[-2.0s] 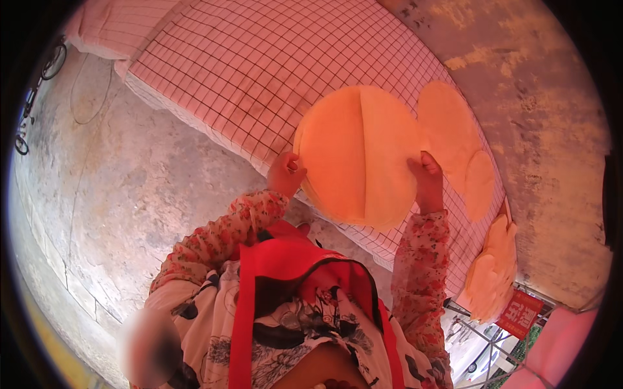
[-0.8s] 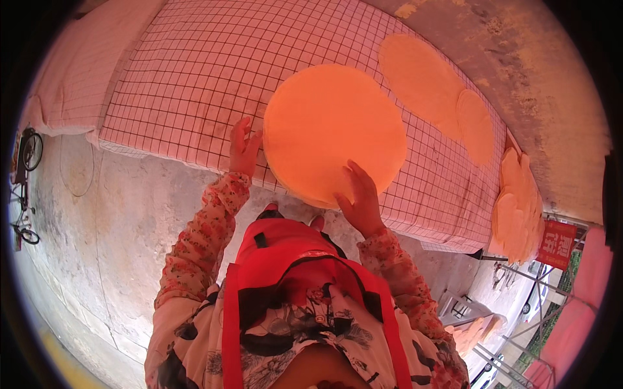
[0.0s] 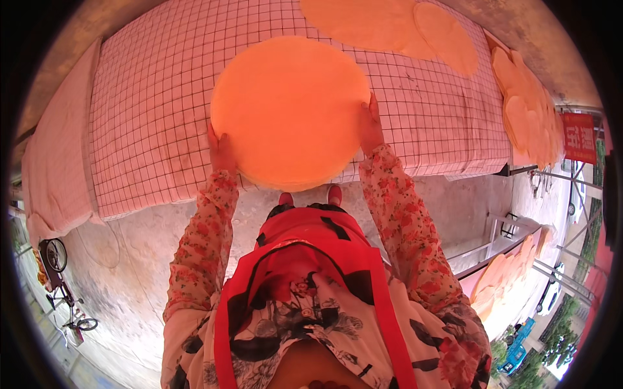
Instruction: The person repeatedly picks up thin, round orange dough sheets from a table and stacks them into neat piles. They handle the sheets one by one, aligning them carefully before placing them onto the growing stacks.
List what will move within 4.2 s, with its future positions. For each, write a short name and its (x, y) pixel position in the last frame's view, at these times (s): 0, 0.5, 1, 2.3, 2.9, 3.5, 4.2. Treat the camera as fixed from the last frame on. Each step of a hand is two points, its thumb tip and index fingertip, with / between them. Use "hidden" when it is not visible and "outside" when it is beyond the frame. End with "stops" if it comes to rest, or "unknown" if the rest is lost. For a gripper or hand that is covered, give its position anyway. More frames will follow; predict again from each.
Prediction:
thin stack of round orange dough sheets: (343, 14) (343, 14) (343, 14) (358, 11) (356, 17) (357, 9) (443, 68)
small bunch of orange dough sheets: (446, 39) (446, 39) (446, 39) (450, 32) outside (359, 4) (443, 65)
round orange dough sheet: (396, 25) (396, 25) (396, 25) (396, 25) (396, 25) (396, 25) (480, 78)
left hand: (225, 134)/(217, 122) (223, 137)/(213, 127) (214, 138)/(203, 129) (351, 39)/(349, 43) (366, 40)/(358, 42) (375, 35)/(369, 41) (444, 104)/(442, 102)
right hand: (363, 104)/(365, 94) (349, 83)/(361, 63) (353, 91)/(359, 77) (455, 53)/(456, 54) outside (424, 61)/(416, 68) (495, 90)/(493, 78)

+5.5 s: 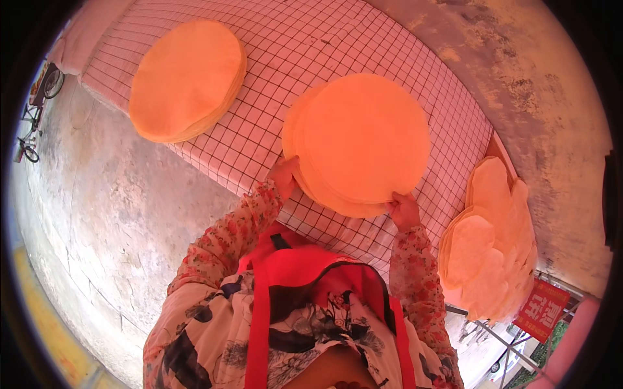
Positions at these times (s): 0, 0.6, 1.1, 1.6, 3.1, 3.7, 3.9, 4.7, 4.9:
right hand: (394, 192)/(393, 184) (380, 210)/(381, 202) (340, 182)/(354, 167) (416, 151)/(413, 149) (408, 140)/(405, 136) (323, 165)/(327, 165) (310, 165)/(321, 162) (401, 133)/(401, 133) (325, 155)/(334, 155)

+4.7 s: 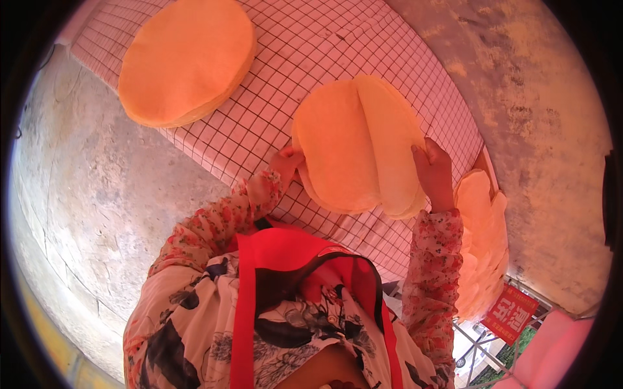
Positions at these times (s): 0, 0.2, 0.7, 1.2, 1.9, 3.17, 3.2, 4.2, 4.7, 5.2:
thin stack of round orange dough sheets: (356, 146) (359, 146) (357, 146) (469, 149) (352, 151) stops
left hand: (304, 151)/(310, 151) (308, 151)/(315, 151) (302, 152)/(310, 152) (293, 152)/(300, 151) (295, 154)/(303, 156) (293, 160)/(304, 156) (293, 160)/(304, 156) (297, 163)/(305, 156) (294, 158)/(300, 159) (294, 157)/(300, 159)
right hand: (411, 148)/(410, 147) (330, 157)/(339, 156) (334, 158)/(339, 156) (478, 156)/(475, 143) (317, 179)/(317, 173) (305, 181)/(315, 163) (304, 181)/(315, 164) (308, 177)/(314, 167) (300, 172)/(305, 163) (499, 152)/(494, 151)

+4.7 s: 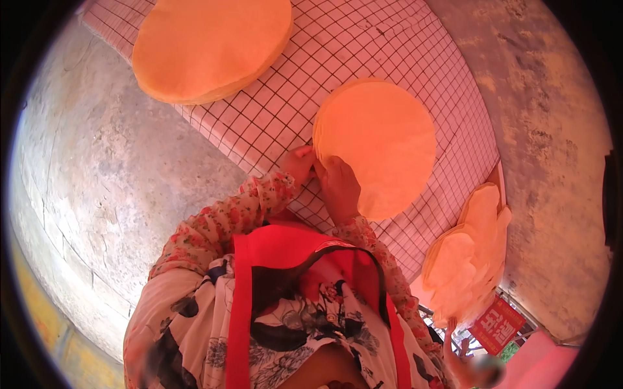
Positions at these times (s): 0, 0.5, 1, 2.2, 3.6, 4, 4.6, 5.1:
thin stack of round orange dough sheets: (375, 149) (375, 150) (376, 146) (493, 141) (395, 170) (397, 173) (393, 173) (410, 171)
left hand: (318, 150)/(323, 152) (319, 149)/(324, 152) (316, 150)/(323, 152) (367, 114)/(377, 128) (353, 113)/(352, 116) (355, 120)/(352, 123) (356, 128)/(352, 116) (367, 117)/(365, 105)
right hand: (325, 166)/(331, 158) (527, 185)/(523, 183) (333, 175)/(336, 166) (549, 199)/(552, 180) (408, 231)/(405, 226) (405, 221)/(401, 223) (405, 225)/(404, 223) (456, 210)/(456, 196)

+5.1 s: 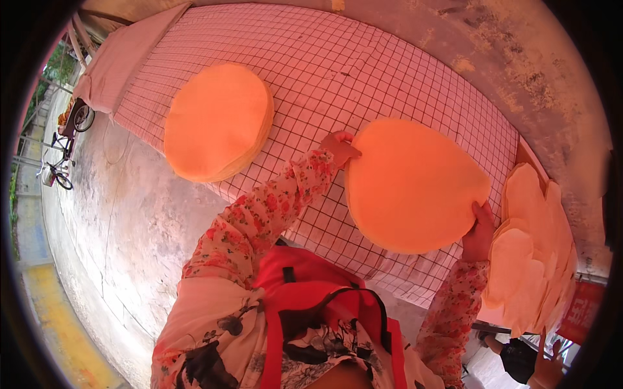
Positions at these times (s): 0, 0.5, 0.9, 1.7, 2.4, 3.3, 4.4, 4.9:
thin stack of round orange dough sheets: (416, 185) (195, 83) (214, 121) (222, 116) stops
bunch of round orange dough sheets: (508, 261) (508, 261) (508, 261) (508, 261) (508, 261) (524, 257) (531, 313) (588, 246)
bunch of round orange dough sheets: (523, 193) (523, 193) (523, 193) (523, 193) (523, 193) (523, 193) (511, 197) (513, 232)
left hand: (356, 151)/(353, 142) (147, 110)/(147, 103) (180, 150)/(177, 149) (168, 140)/(158, 127) (375, 181)/(383, 168) (442, 234)/(449, 218) (498, 197)/(493, 188) (497, 245)/(494, 236)
right hand: (476, 203)/(472, 188) (298, 69)/(295, 60) (275, 104)/(277, 102) (250, 119)/(268, 98) (473, 284)/(489, 274) (512, 283)/(513, 279) (536, 329)/(536, 324) (577, 263)/(578, 256)

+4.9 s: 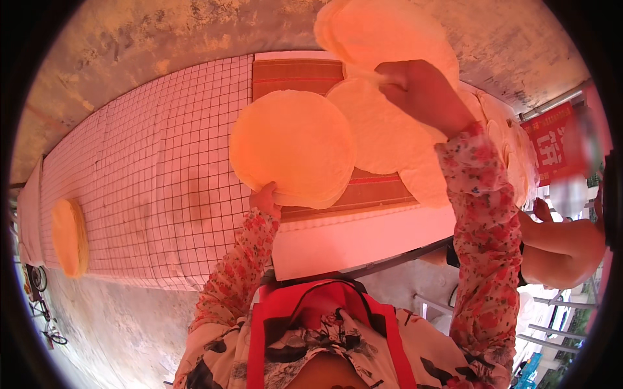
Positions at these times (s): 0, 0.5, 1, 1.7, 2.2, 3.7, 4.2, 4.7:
bunch of round orange dough sheets: (389, 44) (291, 152) (327, 168) (338, 179) (329, 189) (434, 53) (454, 65) (425, 45)
bunch of round orange dough sheets: (292, 149) (289, 157) (338, 172) (344, 187) (332, 198) (464, 121) stops
small bunch of orange dough sheets: hidden hidden hidden hidden hidden (477, 110) (472, 107) (501, 72)
left hand: (269, 181)/(265, 174) (265, 198)/(274, 188) (301, 210)/(309, 190) (339, 220)/(317, 204) (329, 230)/(309, 220) (462, 33)/(451, 28) (477, 34)/(472, 36) (456, 30)/(443, 26)
right hand: (386, 89)/(379, 79) (284, 217)/(281, 207) (325, 222)/(323, 210) (362, 223)/(342, 206) (346, 208)/(336, 205) (490, 130)/(485, 126) (485, 124)/(485, 122) (501, 86)/(496, 76)

